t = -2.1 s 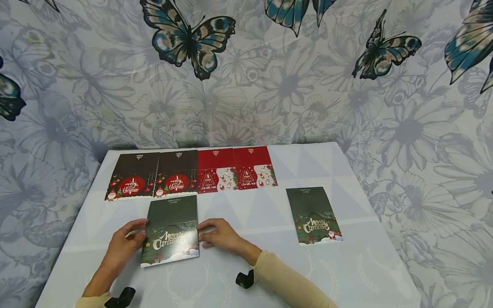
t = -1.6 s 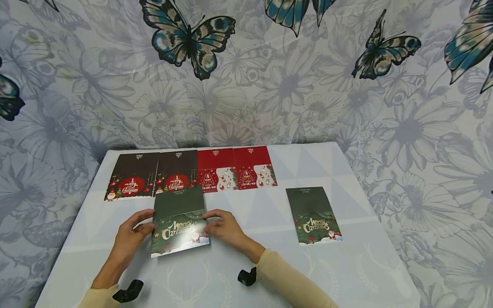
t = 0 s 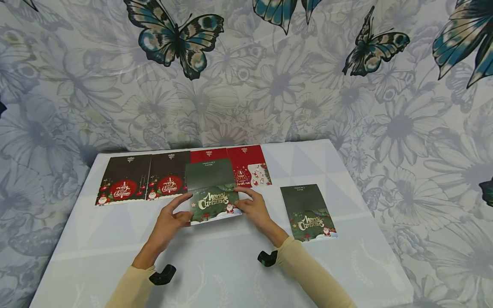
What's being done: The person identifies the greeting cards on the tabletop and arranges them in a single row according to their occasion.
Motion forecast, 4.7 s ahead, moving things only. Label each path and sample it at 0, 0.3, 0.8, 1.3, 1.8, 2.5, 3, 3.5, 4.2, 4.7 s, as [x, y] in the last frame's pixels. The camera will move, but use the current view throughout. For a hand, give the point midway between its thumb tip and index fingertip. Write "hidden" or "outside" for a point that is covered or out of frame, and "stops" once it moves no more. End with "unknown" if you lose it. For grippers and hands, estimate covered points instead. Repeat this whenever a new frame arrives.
green Christmas card: [213, 191] [218, 188] [227, 185] [239, 181] [254, 174] [273, 167] [281, 164] [285, 163] stops
left hand: [190, 205] [196, 201] [206, 197] [217, 198] [217, 201] [214, 204] [212, 206] [211, 208] stops
right hand: [234, 197] [238, 196] [247, 194] [259, 189] [271, 184] [289, 176] [298, 172] [303, 169] stops

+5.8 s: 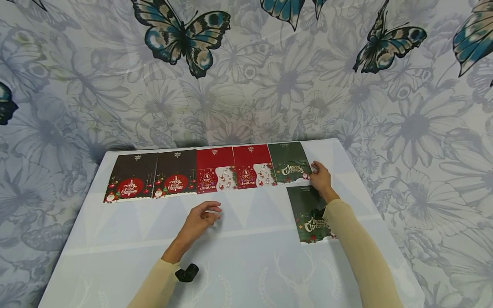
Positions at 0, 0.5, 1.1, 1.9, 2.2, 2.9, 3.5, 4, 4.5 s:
green Christmas card: [313, 213] [313, 213] [313, 213] [313, 213] [313, 213] [314, 212] [313, 213] [313, 207] [312, 200]
left hand: [218, 211] [232, 214] [257, 215] [284, 222] [291, 226] [298, 225] [297, 224] [296, 219] [294, 213]
right hand: [315, 168] [321, 169] [331, 183] [336, 197] [335, 199] [334, 201] [333, 204] [333, 198] [332, 195]

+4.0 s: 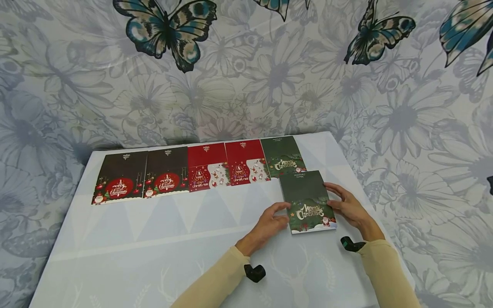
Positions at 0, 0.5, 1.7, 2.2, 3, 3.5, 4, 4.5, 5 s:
green Christmas card: [307, 202] [304, 195] [307, 176] [318, 165] [323, 157] [323, 156] [324, 156] [322, 153] [320, 152]
left hand: [290, 214] [288, 208] [280, 203] [277, 204] [279, 208] [279, 210] stops
right hand: [326, 192] [325, 189] [327, 180] [337, 169] [345, 158] [348, 157] [345, 162] [341, 163] [339, 164]

